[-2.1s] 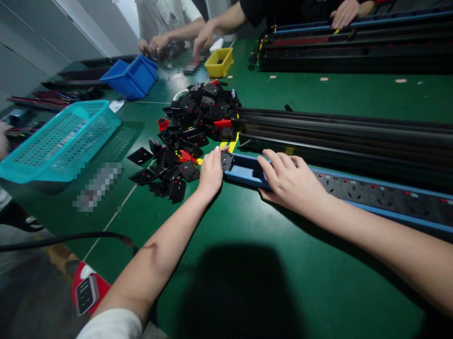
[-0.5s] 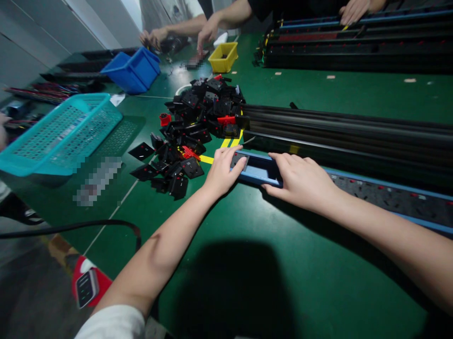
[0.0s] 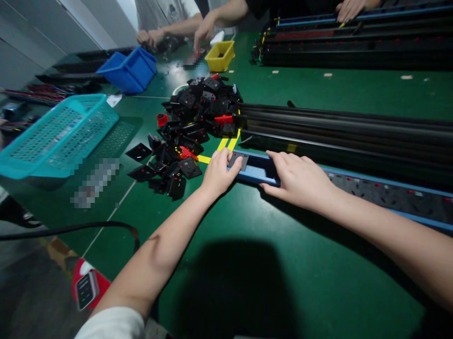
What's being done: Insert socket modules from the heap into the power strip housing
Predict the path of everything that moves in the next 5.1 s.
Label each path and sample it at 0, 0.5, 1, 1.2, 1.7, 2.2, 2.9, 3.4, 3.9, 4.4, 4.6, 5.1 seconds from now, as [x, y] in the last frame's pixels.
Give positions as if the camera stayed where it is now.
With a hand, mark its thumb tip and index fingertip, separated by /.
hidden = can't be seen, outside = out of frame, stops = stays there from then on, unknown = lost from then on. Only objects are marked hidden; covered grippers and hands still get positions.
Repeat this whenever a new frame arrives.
blue power strip housing: [343, 186] [343, 187] [342, 186] [342, 186] [340, 186] [350, 190] [363, 193] [361, 191] [358, 191] [351, 190] [345, 189] [345, 189]
black socket module: [239, 161] [253, 165] [263, 168] [263, 168] hidden hidden hidden hidden hidden hidden hidden hidden
left hand: [241, 157]/[230, 165] [243, 161]/[243, 166] [253, 174]/[256, 170] [249, 167]/[253, 168] [224, 140]/[234, 157] [224, 139]/[233, 158] [222, 139]/[228, 157] [224, 140]/[230, 157] [227, 140]/[233, 159] [224, 142]/[229, 151] [222, 144]/[220, 140] [223, 148]/[208, 133]
right hand: [264, 183]/[267, 153] [264, 183]/[266, 152] [261, 184]/[261, 146] [264, 182]/[255, 149] [263, 183]/[254, 160] [261, 183]/[256, 163] [263, 179]/[257, 174] [263, 183]/[264, 174] [261, 183]/[270, 180] stops

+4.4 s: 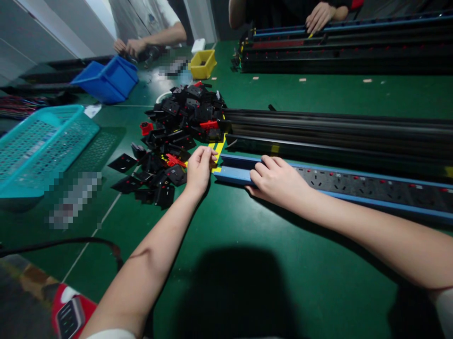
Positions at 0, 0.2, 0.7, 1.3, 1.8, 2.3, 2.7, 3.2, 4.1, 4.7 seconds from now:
black socket module: hidden hidden hidden [205, 145] [210, 154] [212, 150] [212, 153] [209, 154] [213, 161] [213, 162]
left hand: [210, 147]/[216, 156] [209, 149]/[206, 145] [210, 153]/[194, 139] [208, 155]/[202, 149] [207, 159]/[196, 146] [214, 155]/[202, 147] [211, 146]/[203, 141] [200, 146]/[201, 144] [206, 145]/[215, 154] [205, 147]/[215, 155]

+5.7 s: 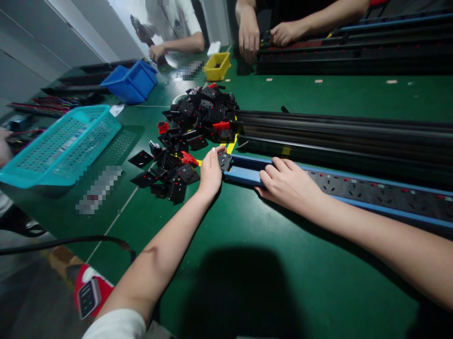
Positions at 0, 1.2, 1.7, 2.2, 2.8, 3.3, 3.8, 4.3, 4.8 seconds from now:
blue power strip housing: [337, 188] [339, 187] [340, 188] [340, 188] [350, 192] [348, 191] [354, 191] [363, 193] [354, 189]
black socket module: [224, 161] [230, 163] [236, 165] [246, 167] [260, 172] [265, 172] hidden hidden hidden
left hand: [214, 147]/[226, 149] [226, 152]/[232, 151] [234, 158]/[233, 155] [242, 159]/[233, 174] [256, 173]/[258, 173] [228, 151]/[236, 162] [228, 153]/[236, 162] [230, 154]/[237, 164] [233, 155]/[237, 165]
right hand: [259, 185]/[266, 180] [258, 185]/[264, 160] [258, 185]/[264, 159] [258, 185]/[264, 158] [259, 185]/[262, 155] [260, 186]/[253, 166] [259, 185]/[251, 166] [258, 184]/[258, 176] [258, 184]/[262, 178]

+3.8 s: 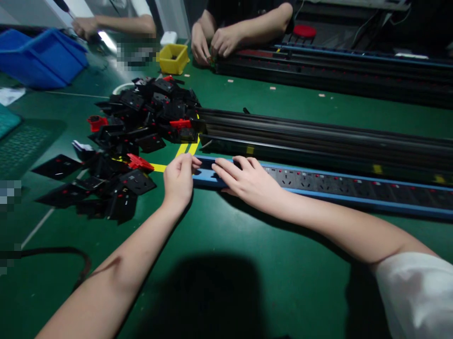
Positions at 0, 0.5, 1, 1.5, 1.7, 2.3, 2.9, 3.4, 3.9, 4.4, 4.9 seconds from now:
black socket module: hidden hidden hidden hidden hidden hidden [167, 179] [170, 177] [176, 172] [177, 141] [170, 149]
left hand: [189, 154]/[199, 164] [191, 156]/[200, 166] [195, 156]/[200, 167] [77, 133]/[77, 127] [96, 146]/[80, 155] [114, 147]/[93, 148] [138, 141]/[119, 135] [169, 184]/[158, 171] [174, 179]/[167, 175] [187, 152]/[173, 135] [168, 147]/[161, 138]
right hand: [225, 187]/[215, 167] [224, 185]/[224, 177] [225, 185]/[228, 179] stops

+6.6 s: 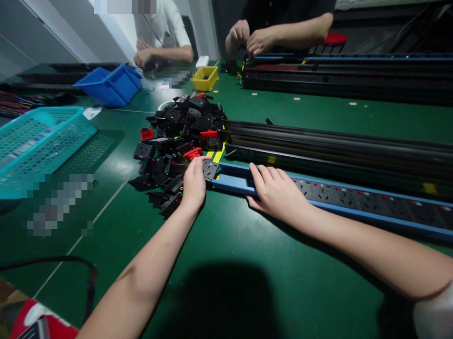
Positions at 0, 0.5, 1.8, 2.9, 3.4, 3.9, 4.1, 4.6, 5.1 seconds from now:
black socket module: [210, 169] [210, 169] [217, 171] [225, 173] [227, 173] [245, 177] stops
left hand: [198, 157]/[212, 160] [196, 158]/[210, 160] [207, 160]/[218, 161] [221, 168]/[224, 163] [224, 170]/[217, 175] [239, 183]/[236, 176] [244, 195]/[238, 173] [244, 193]/[241, 172] [240, 186]/[240, 172]
right hand: [250, 194]/[251, 164] [250, 193]/[251, 164] [259, 195]/[261, 165] [249, 192]/[256, 162] stops

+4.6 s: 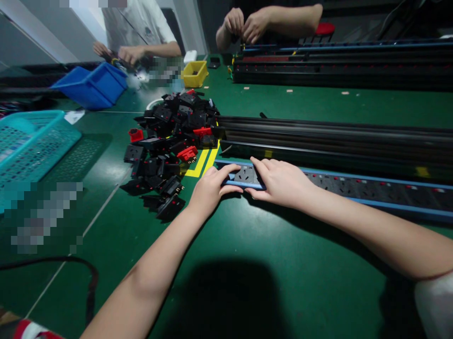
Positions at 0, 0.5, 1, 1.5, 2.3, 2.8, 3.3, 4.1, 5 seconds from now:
black socket module: hidden hidden hidden hidden [182, 166] [182, 166] [183, 166] [195, 163] [199, 167]
left hand: [243, 190]/[239, 168] [239, 183]/[237, 169] [210, 158]/[216, 162] [211, 159]/[217, 163] [205, 161]/[211, 165] [209, 164]/[216, 170] [213, 167]/[218, 172] [203, 163]/[202, 155] [207, 168]/[196, 157]
right hand: [248, 189]/[252, 159] [249, 189]/[251, 158] [253, 190]/[232, 176] [250, 191]/[241, 178] stops

